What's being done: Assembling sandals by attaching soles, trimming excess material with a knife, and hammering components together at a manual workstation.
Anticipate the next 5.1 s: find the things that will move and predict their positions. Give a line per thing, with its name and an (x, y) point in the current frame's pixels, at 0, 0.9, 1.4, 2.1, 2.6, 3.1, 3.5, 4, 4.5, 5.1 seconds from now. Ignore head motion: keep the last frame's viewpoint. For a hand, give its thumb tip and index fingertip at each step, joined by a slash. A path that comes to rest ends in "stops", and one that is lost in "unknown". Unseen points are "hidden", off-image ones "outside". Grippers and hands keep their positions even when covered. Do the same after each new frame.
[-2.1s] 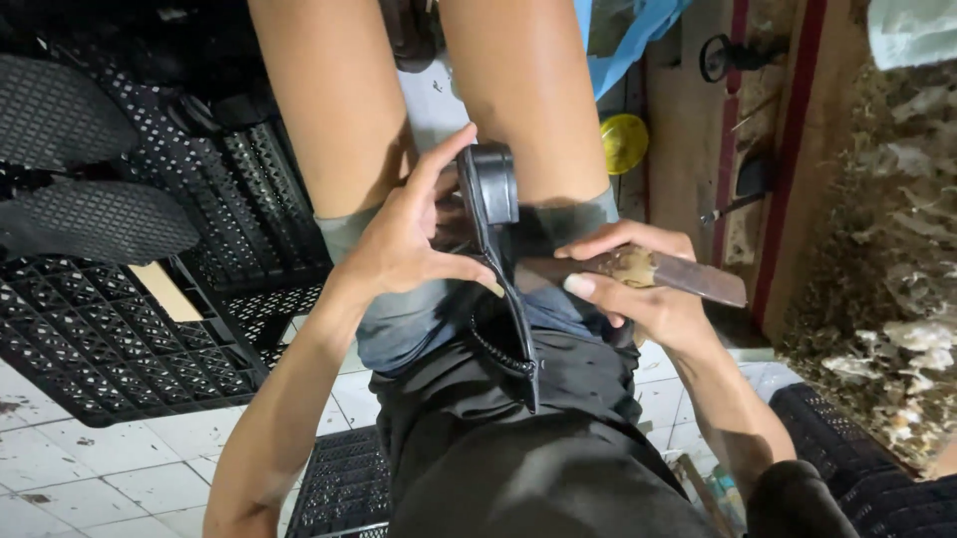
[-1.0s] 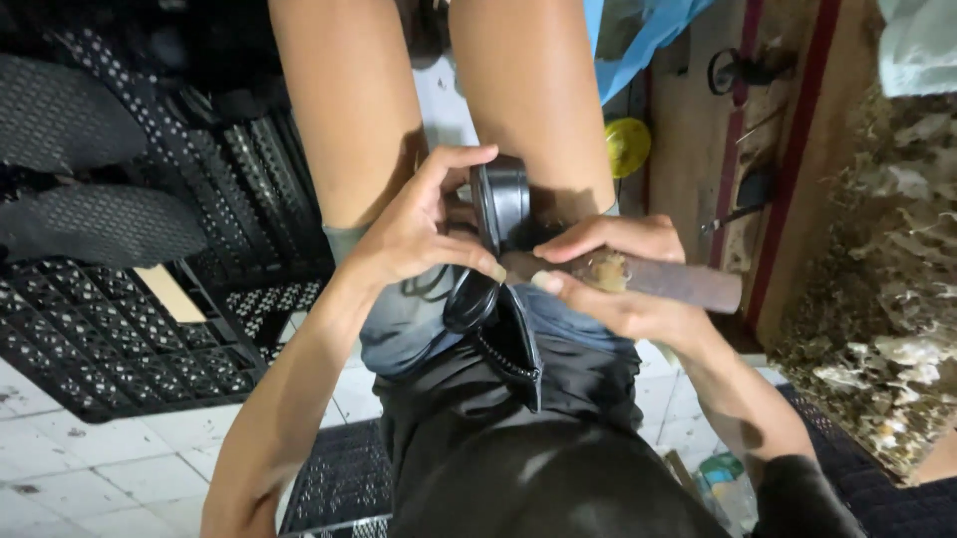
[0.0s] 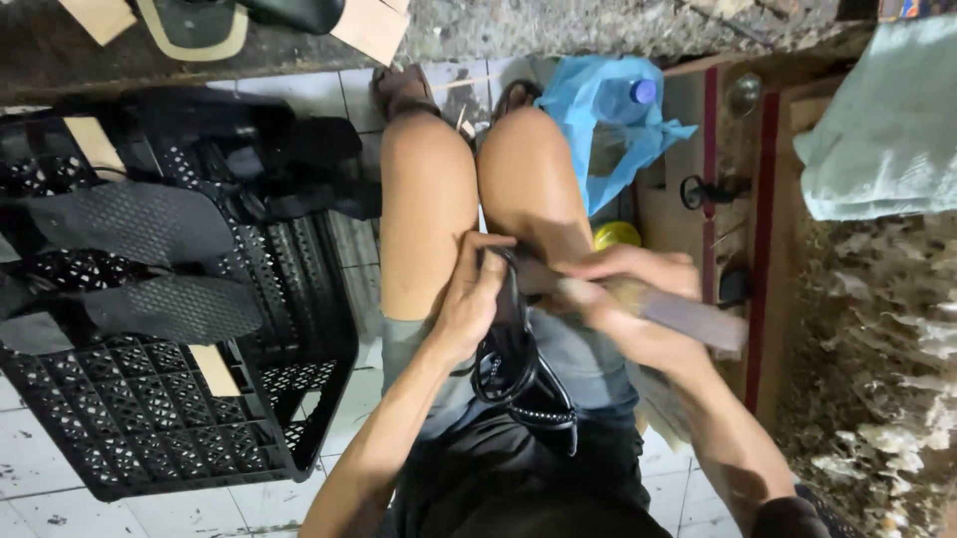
black strappy heeled sandal: (517, 344) (523, 419) (529, 432) (526, 449) (529, 423) (515, 362) stops
cobbler's hammer with black grip: (628, 299) (716, 532) outside (751, 530) (739, 520) (617, 364) (645, 358) (627, 363) (638, 360) (636, 379)
left hand: (492, 247)/(507, 237) (568, 448)/(537, 356) (564, 455)/(544, 381) (519, 419)/(546, 378) (498, 307)/(546, 336) (489, 219)/(525, 251) (518, 297)/(495, 238) (527, 341)/(502, 243) (516, 341)/(494, 242) (525, 359)/(506, 243)
right hand: (554, 283)/(552, 270) outside/(631, 495) outside outside/(652, 482) (644, 495)/(634, 453) (568, 348)/(562, 336) (591, 356)/(588, 331) (579, 350)/(576, 339) (590, 350)/(588, 331) (586, 374)/(583, 355)

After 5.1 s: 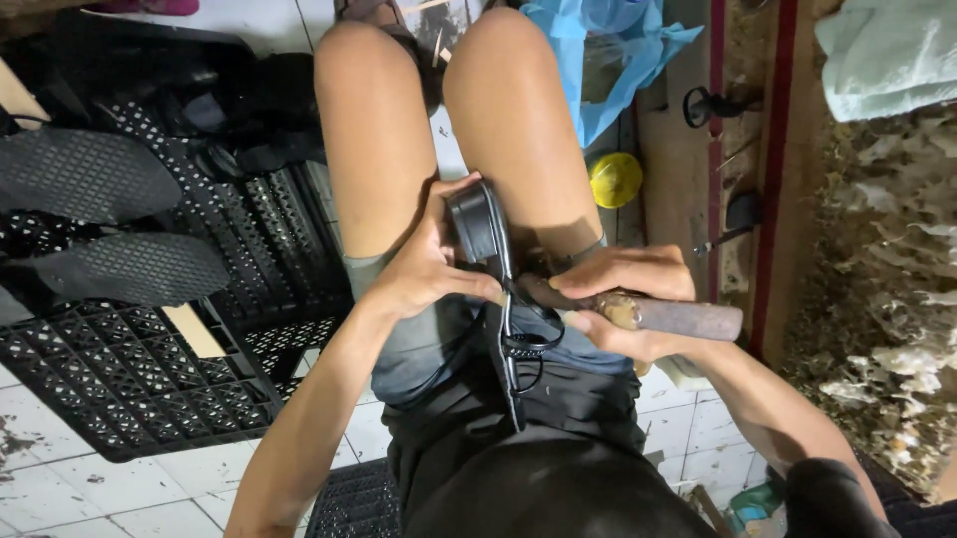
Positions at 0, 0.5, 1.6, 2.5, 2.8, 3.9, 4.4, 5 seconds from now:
black strappy heeled sandal: (498, 303) (497, 304) (494, 289) (447, 405) (467, 358) (506, 307) (508, 309) (507, 287)
cobbler's hammer with black grip: (624, 311) (645, 319) (598, 342) (629, 392) (628, 387) (626, 313) (633, 332) (630, 297)
left hand: (506, 300)/(479, 173) (501, 335)/(467, 174) (498, 354)/(467, 182) (450, 455)/(491, 352) (331, 311)/(424, 254) (520, 322)/(493, 221) (509, 339)/(486, 220) (528, 302)/(486, 205)
right hand: (567, 309)/(564, 289) (589, 315)/(584, 292) (549, 339)/(544, 329) (529, 407)/(526, 351) (546, 372)/(543, 346) (558, 333)/(562, 304) (578, 348)/(579, 320) (574, 302)/(574, 285)

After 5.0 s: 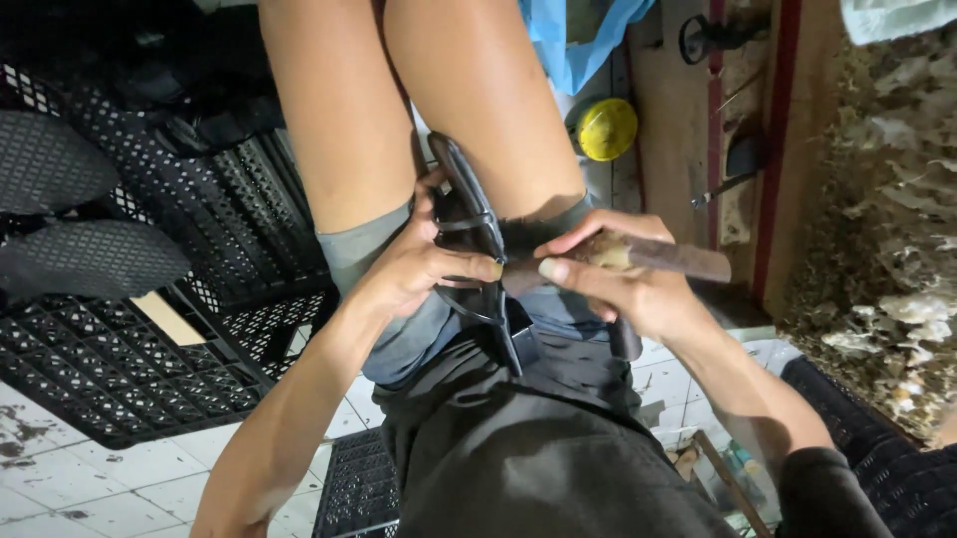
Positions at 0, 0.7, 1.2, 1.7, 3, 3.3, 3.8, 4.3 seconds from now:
black strappy heeled sandal: (481, 254) (475, 265) (477, 256) (459, 248) (429, 329) (441, 265) (429, 185) (435, 110)
cobbler's hammer with black grip: (610, 260) (602, 230) (607, 207) outside outside stops
left hand: (504, 269)/(454, 164) (492, 242)/(458, 176) (496, 248)/(449, 175) (472, 282)/(422, 162) (306, 284)/(324, 267) (377, 324)/(383, 328) (452, 201)/(449, 179) (408, 177)/(419, 135)
right hand: (548, 269)/(549, 250) (534, 240)/(535, 211) (540, 226)/(533, 192) outside (508, 366)/(474, 279) (499, 288)/(504, 304) (483, 227)/(497, 247) (481, 179)/(492, 187)

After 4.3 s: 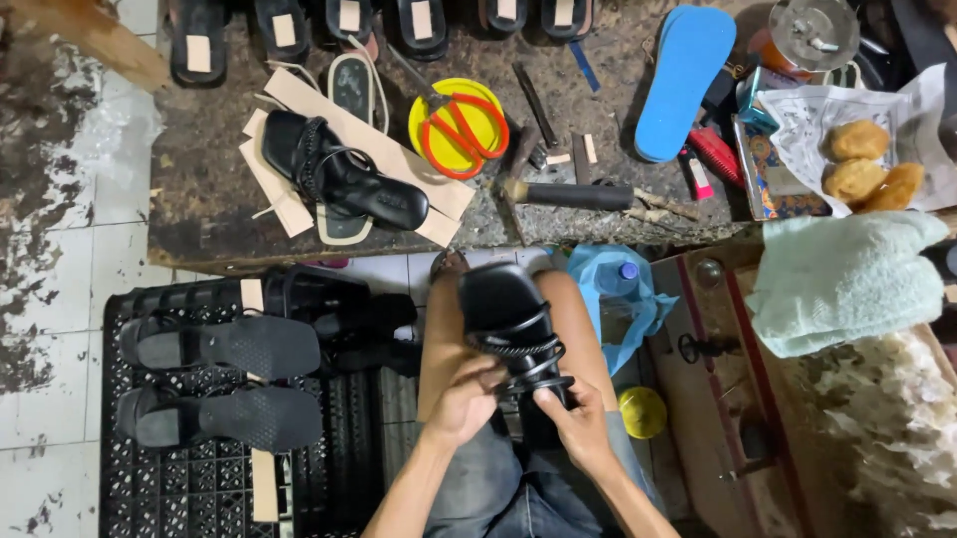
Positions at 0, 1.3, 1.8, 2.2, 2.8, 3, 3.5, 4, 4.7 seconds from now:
black strappy heeled sandal: (517, 347) (550, 308) (530, 328) (549, 320) (584, 371) (579, 387) (622, 347) (640, 358) (603, 353)
left hand: (496, 380)/(506, 358) (541, 348)/(542, 343) (539, 356)/(507, 321) (547, 366)/(538, 341) (561, 393)/(551, 407) (571, 398)/(554, 421) (590, 451)/(564, 405) (590, 433)/(553, 396) (595, 465)/(586, 410)
right hand: (539, 390)/(544, 398) (554, 361)/(551, 359) (561, 377)/(543, 369) (559, 394)/(547, 374) (580, 385)/(593, 360) (588, 381)/(588, 370) (651, 355)/(630, 360) (637, 354)/(622, 347) (587, 388)/(571, 374)

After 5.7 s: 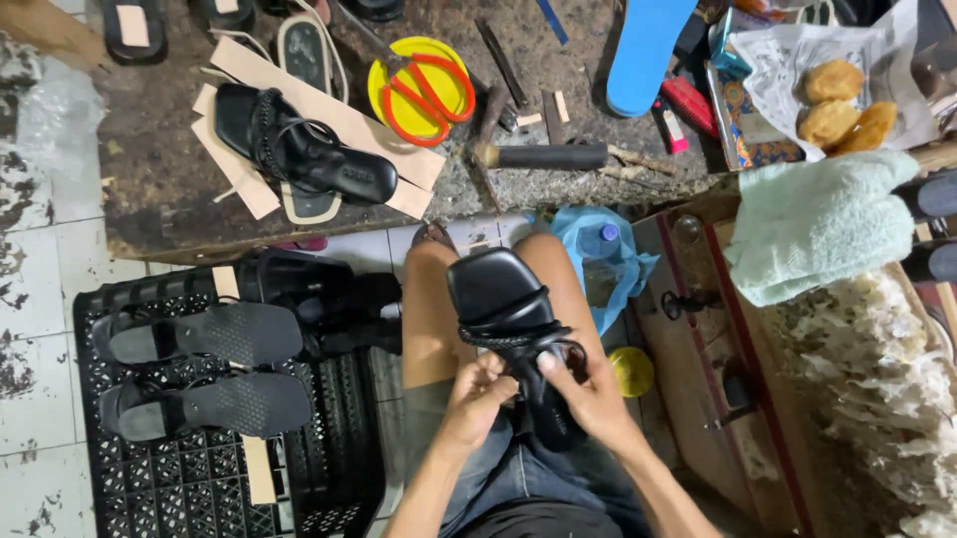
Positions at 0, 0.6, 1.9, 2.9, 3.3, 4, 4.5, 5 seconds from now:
black strappy heeled sandal: (517, 344) (462, 352) (475, 356) (475, 266) (417, 320) (413, 286) outside outside
black strappy heeled sandal: (304, 145) (304, 145) (304, 145) (288, 138) (324, 176) (347, 134) hidden hidden
left hand: (519, 390)/(495, 386) (471, 354)/(469, 337) (423, 323)/(426, 311) (309, 168)/(295, 169) (374, 256)/(353, 214) (414, 254)/(378, 193) outside outside
right hand: (547, 360)/(560, 361) (520, 390)/(524, 383) (534, 403)/(529, 385) (481, 285)/(533, 207) (384, 296)/(405, 236) (440, 259)/(469, 189) (356, 68)/outside outside

